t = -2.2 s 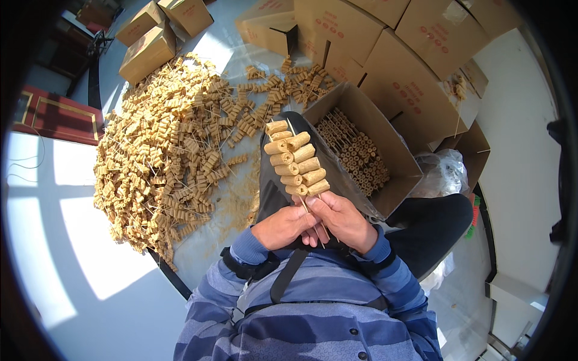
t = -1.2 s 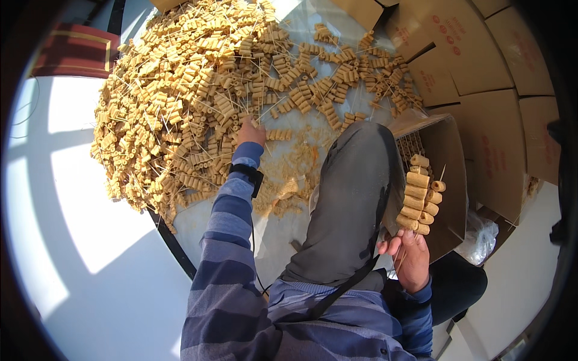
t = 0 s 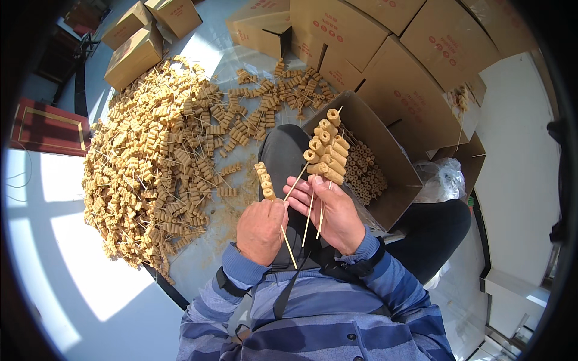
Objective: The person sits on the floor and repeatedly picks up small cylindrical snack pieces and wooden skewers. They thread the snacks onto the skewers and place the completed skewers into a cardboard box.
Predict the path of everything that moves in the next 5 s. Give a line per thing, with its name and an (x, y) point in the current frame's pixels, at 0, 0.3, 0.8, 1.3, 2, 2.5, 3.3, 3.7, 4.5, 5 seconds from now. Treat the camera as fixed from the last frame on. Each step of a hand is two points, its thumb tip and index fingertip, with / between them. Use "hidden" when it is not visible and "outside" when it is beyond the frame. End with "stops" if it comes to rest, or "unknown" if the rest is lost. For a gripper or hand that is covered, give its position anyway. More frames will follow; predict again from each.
bunch of snack skewers: (327, 152) (359, 154) (368, 178) (376, 183) (383, 189) (376, 190) (363, 190) (352, 184) (344, 187) (333, 181)
single snack skewer: (265, 181) (299, 188) (342, 165) (363, 178) (372, 188) hidden hidden hidden hidden hidden
single snack skewer: hidden hidden hidden hidden hidden hidden (384, 199) (380, 202) (366, 206) (404, 206)
left hand: (285, 210)/(281, 207) (312, 229)/(311, 224) (336, 226)/(349, 202) (356, 233)/(378, 206) (365, 242)/(387, 218) (370, 191)/(371, 168) (337, 178)/(369, 171) (325, 168)/(358, 161) (330, 178)/(350, 160) (318, 174)/(343, 155)
right hand: (318, 177)/(304, 178) (343, 185)/(332, 181) (358, 206)/(348, 204) (362, 215)/(349, 220) (378, 216)/(367, 218) (374, 223)/(366, 219) (374, 225)/(352, 230) (371, 230)/(352, 225) (360, 234)/(342, 236) (399, 236)/(392, 226)

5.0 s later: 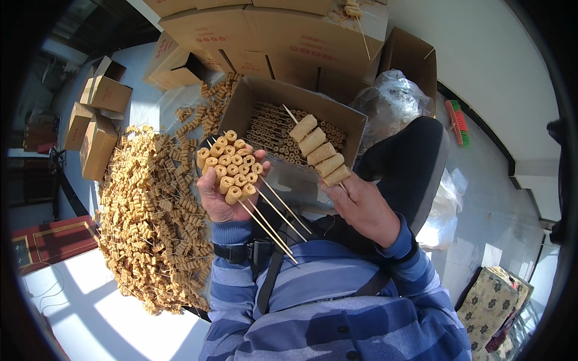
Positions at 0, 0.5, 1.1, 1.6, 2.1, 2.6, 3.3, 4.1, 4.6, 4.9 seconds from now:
bunch of snack skewers: (231, 167) (241, 167) (242, 157) (277, 150) (279, 151) (280, 150) (290, 153) (288, 152) (295, 155) (298, 156)
single snack skewer: (320, 151) (408, 150) (376, 261) (380, 263) (380, 262) (379, 259) (380, 262) (380, 262) stops
left hand: (207, 170)/(234, 140) (217, 170)/(243, 140) (224, 154)/(246, 128) (268, 142)/(285, 127) (276, 139)/(286, 127) (277, 140)/(288, 129) (285, 144)/(297, 132) (281, 141)/(296, 132) (290, 145)/(302, 134) (294, 147)/(304, 135)
right hand: (327, 184)/(323, 177) (414, 173)/(395, 171) (373, 266)/(367, 274) (377, 262)/(371, 270) (376, 261)/(372, 268) (375, 258)/(371, 264) (377, 262)/(373, 267) (379, 261)/(374, 265) (379, 259)/(375, 263) (378, 255)/(373, 259)

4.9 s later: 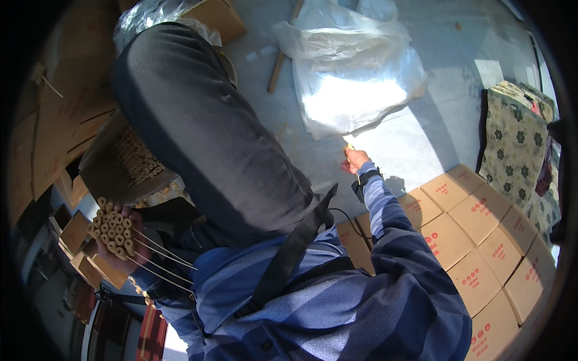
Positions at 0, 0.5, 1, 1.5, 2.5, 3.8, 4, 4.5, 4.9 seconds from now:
bunch of snack skewers: (114, 228) (113, 228) (114, 224) (116, 223) (118, 219) (107, 220) (101, 217) (99, 253) (103, 237)
single snack skewer: (349, 149) (353, 147) (350, 153) (352, 151) (353, 154) (351, 142) (358, 115) (71, 201) (92, 216)
left hand: (100, 240)/(107, 202) (97, 240)/(106, 203) (99, 236)/(108, 198) (100, 234)/(110, 197) (103, 230)/(113, 195) (91, 233)/(103, 186) (84, 235)/(97, 175) (90, 271)/(81, 208) (101, 260)/(90, 208)
right hand: (343, 148)/(344, 154) (346, 151)/(346, 156) (346, 151)/(344, 149) (346, 145)/(346, 150) (346, 146)/(347, 152) (349, 142)/(346, 137) (353, 118)/(350, 99) (75, 214)/(66, 185) (95, 229)/(85, 197)

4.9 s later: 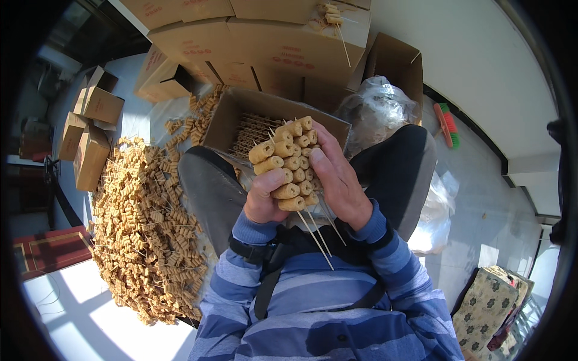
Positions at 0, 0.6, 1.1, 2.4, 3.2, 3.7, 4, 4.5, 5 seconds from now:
bunch of snack skewers: (287, 163) (260, 155) (252, 136) (247, 150) hidden hidden hidden hidden hidden
left hand: (276, 173)/(297, 135) (257, 164)/(272, 139) (227, 152)/(239, 136) (182, 199)/(174, 188) (210, 236)/(209, 234) (197, 225)/(202, 228) (204, 227)/(207, 227) (163, 208)/(163, 216) (177, 201)/(183, 207)
right hand: (312, 155)/(311, 127) (259, 189)/(282, 137) (253, 162)/(274, 124) (251, 160)/(257, 138) (270, 137)/(275, 128) (303, 154)/(304, 151) (301, 159)/(303, 156) (294, 166)/(294, 162) (300, 171)/(300, 167)

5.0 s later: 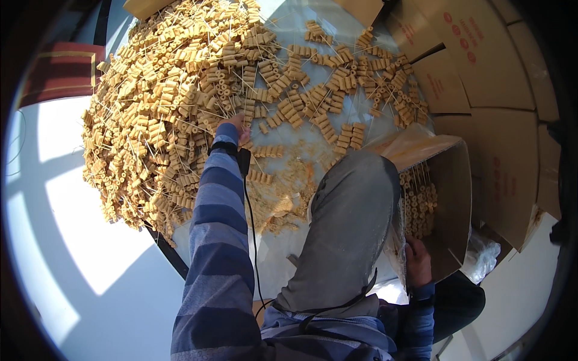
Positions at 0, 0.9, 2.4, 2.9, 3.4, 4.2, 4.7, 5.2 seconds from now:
bunch of snack skewers: hidden (211, 153) (531, 267) (428, 287) (433, 289) (396, 299) (379, 301) (369, 305)
single snack skewer: hidden hidden (329, 344) (386, 316) (397, 306) hidden hidden hidden
left hand: (242, 114)/(244, 127) (207, 168)/(213, 177) (343, 322)/(339, 320) (361, 332)/(382, 337) (370, 333)/(390, 322) (351, 321)/(377, 281) (331, 327)/(372, 280) (327, 328)/(368, 273)
right hand: (407, 246)/(407, 239) (415, 243)/(415, 234) (494, 277)/(475, 266) (402, 310)/(379, 312) (398, 317)/(386, 323) (377, 325)/(355, 331) (371, 323)/(358, 316) (385, 323)/(365, 317)

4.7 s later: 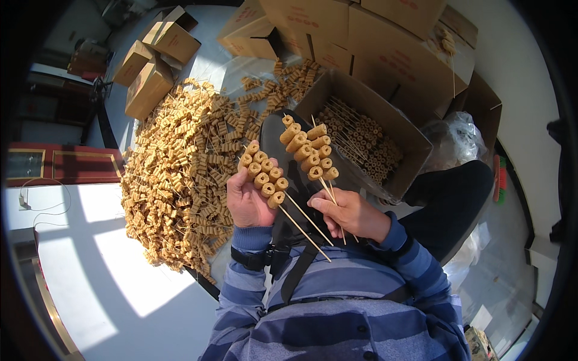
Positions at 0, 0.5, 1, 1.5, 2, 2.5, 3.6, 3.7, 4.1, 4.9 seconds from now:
bunch of snack skewers: (287, 162) (278, 165) (272, 163) (272, 169) (282, 167) (285, 170) (290, 164) (288, 163) (286, 169) (287, 156)
left hand: (242, 171)/(261, 143) (243, 176)/(261, 144) (231, 175)/(248, 141) (232, 175)/(248, 140) (242, 173)/(262, 141) (249, 170)/(275, 145) (260, 169)/(280, 138) (257, 171)/(282, 140) (249, 176)/(290, 142) (261, 171)/(294, 132)
right hand: (316, 200)/(312, 209) (321, 190)/(313, 202) (325, 194)/(319, 213) (318, 205)/(314, 218) (322, 193)/(311, 203) (319, 198)/(306, 208) (327, 189)/(314, 202) (325, 190)/(313, 204) (326, 197)/(322, 214) (287, 195)/(316, 124)

